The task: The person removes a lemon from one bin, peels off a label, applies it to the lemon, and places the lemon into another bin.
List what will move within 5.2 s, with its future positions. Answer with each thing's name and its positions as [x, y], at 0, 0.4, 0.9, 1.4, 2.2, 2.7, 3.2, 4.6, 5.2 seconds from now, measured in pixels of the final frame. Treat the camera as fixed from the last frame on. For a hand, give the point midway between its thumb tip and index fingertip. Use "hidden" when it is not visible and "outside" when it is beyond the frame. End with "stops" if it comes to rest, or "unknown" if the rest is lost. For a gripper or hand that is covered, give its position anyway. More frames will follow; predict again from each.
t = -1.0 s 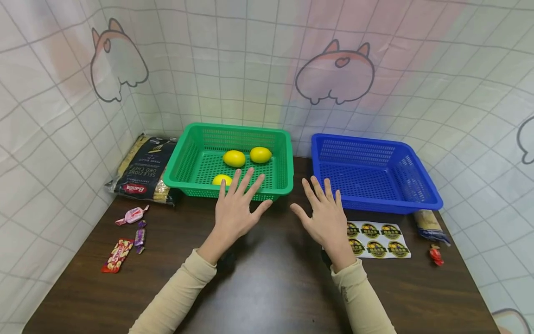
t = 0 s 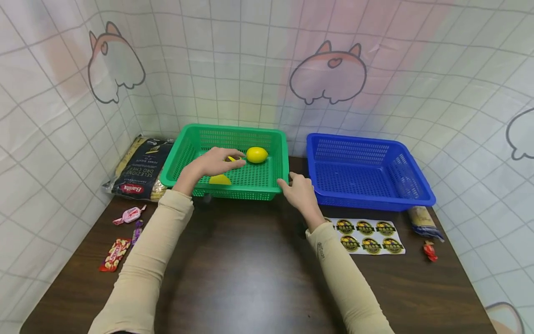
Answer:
yellow lemon: [219, 181] [219, 181] [221, 181] [222, 180] [237, 155] [253, 171] [276, 216] [285, 220] [285, 220]
round black and gold sticker: hidden hidden hidden hidden hidden [325, 223] [325, 223] [290, 222] [287, 222]
left hand: [245, 162] [233, 165] [228, 179] [222, 181] [241, 154] [255, 166] [278, 211] [284, 214] [282, 212]
right hand: [283, 175] [281, 176] [282, 176] [282, 175] [285, 175] [312, 204] [323, 218] [292, 214] [289, 212]

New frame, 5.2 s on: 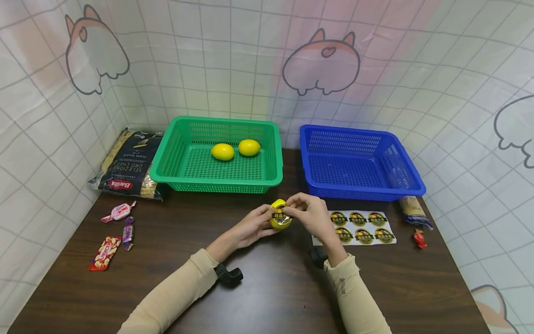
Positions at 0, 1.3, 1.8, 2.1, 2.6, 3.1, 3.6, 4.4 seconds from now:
yellow lemon: [279, 214] [278, 209] [280, 207] [279, 207] [279, 205] [280, 206] [285, 207] [326, 145]
round black and gold sticker: [281, 216] [280, 213] [282, 212] [282, 212] [279, 208] [279, 211] [288, 210] [328, 144]
left hand: [276, 206] [277, 204] [277, 203] [277, 203] [274, 201] [273, 201] [278, 202] [296, 190]
right hand: [283, 206] [279, 199] [281, 197] [281, 196] [280, 195] [283, 196] [281, 198] [319, 138]

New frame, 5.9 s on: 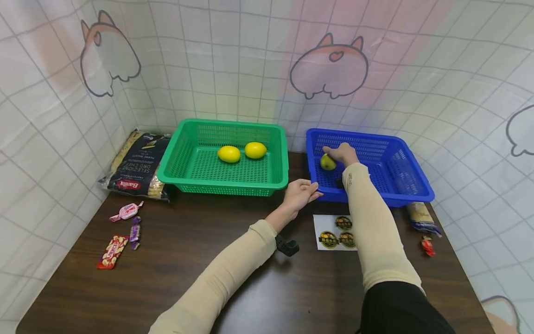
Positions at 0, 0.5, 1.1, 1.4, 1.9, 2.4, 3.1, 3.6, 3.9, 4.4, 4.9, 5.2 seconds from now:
yellow lemon: [229, 154] [229, 154] [229, 154] [229, 154] [229, 154] [229, 154] [229, 154] [229, 154] [229, 154] [233, 157] [235, 149] [237, 130]
round black and gold sticker: [325, 164] [332, 164] [343, 163] stops
left hand: [314, 184] [314, 185] [303, 203] [295, 214] [288, 223] [279, 195] [249, 129] [236, 128] [237, 139] [238, 155] [238, 150] [242, 134]
right hand: [329, 149] [327, 137] [310, 187] [301, 203] [289, 197] [281, 178] stops

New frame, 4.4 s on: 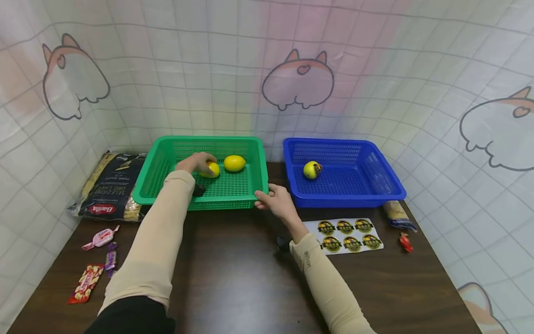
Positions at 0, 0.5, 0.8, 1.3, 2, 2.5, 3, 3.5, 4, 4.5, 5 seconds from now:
yellow lemon: [210, 170] [212, 162] [212, 144] [220, 147] [254, 221] [264, 238] [270, 238] [271, 232] [271, 227] [269, 227] [267, 233]
round black and gold sticker: [311, 244] [311, 244] [311, 244] [311, 244] [311, 244] [311, 244] [310, 245] [304, 228] [276, 225] [273, 226] [270, 234]
left hand: [217, 167] [217, 162] [219, 147] [227, 147] [259, 216] [267, 231] [272, 231] [274, 225] [270, 217] [268, 216] [270, 222]
right hand: [257, 188] [257, 188] [257, 188] [264, 184] [299, 225] [307, 240] [307, 239] [300, 223] [276, 219] [273, 219] [271, 223]

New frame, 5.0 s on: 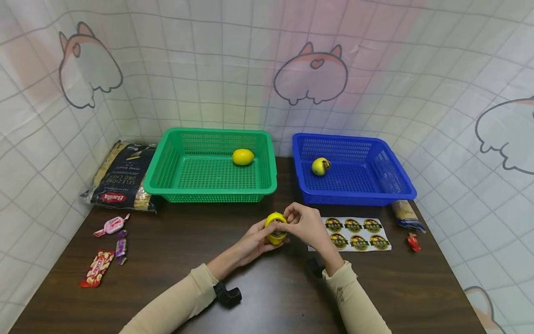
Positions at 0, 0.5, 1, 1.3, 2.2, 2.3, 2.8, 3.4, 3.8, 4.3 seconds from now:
yellow lemon: [276, 228] [276, 225] [276, 224] [276, 222] [278, 222] [280, 223] [297, 205] [333, 145] [340, 139] [338, 158]
round black and gold sticker: [278, 229] [277, 224] [277, 224] [277, 222] [282, 223] [283, 224] [299, 207] [334, 144] [341, 138] [338, 155]
left hand: [278, 217] [277, 216] [277, 214] [276, 213] [277, 212] [278, 214] [276, 214] [285, 203] [297, 192] [303, 189]
right hand: [279, 219] [277, 215] [276, 214] [278, 212] [278, 212] [278, 213] [293, 197] [331, 138] [338, 135] [335, 155]

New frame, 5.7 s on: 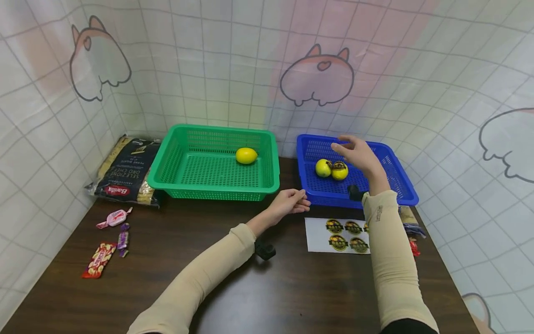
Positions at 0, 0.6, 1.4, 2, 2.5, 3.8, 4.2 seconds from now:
left hand: [304, 194] [296, 212] [285, 204] [275, 167] [256, 136] [253, 155] [252, 160]
right hand: [331, 142] [300, 189] [281, 199] [275, 178] stops

